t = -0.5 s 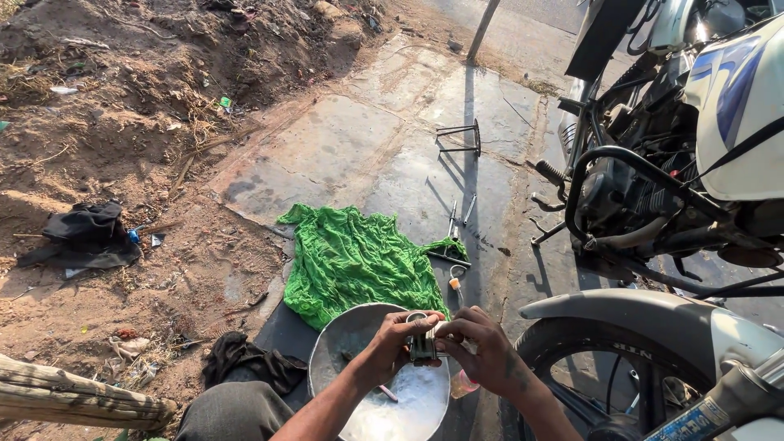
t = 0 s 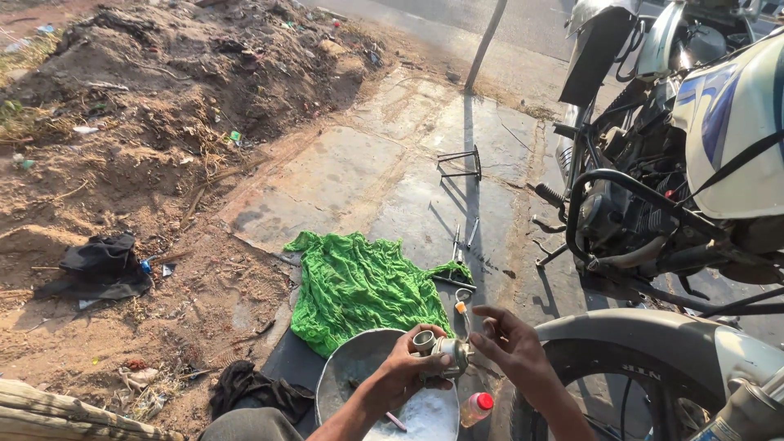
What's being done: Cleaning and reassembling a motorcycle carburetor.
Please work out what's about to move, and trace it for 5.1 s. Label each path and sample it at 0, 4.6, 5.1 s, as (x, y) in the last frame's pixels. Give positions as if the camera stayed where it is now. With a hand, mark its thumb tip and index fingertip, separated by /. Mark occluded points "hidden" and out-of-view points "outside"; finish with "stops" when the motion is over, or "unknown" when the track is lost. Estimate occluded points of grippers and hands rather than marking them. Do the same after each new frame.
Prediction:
metal carburetor body: (441, 353) hidden (423, 363)

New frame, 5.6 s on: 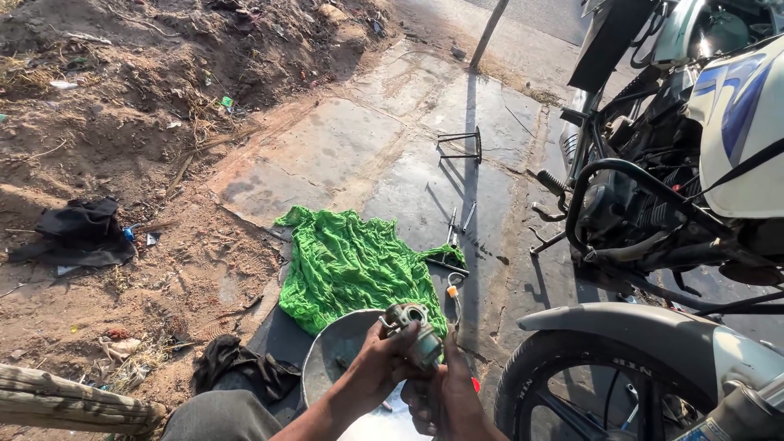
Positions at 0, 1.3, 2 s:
left hand: (416, 331)/(423, 317) (410, 330)/(406, 315) (417, 334)/(409, 324)
right hand: (451, 334)/(404, 378) (458, 338)/(446, 328) (450, 337)/(451, 322)

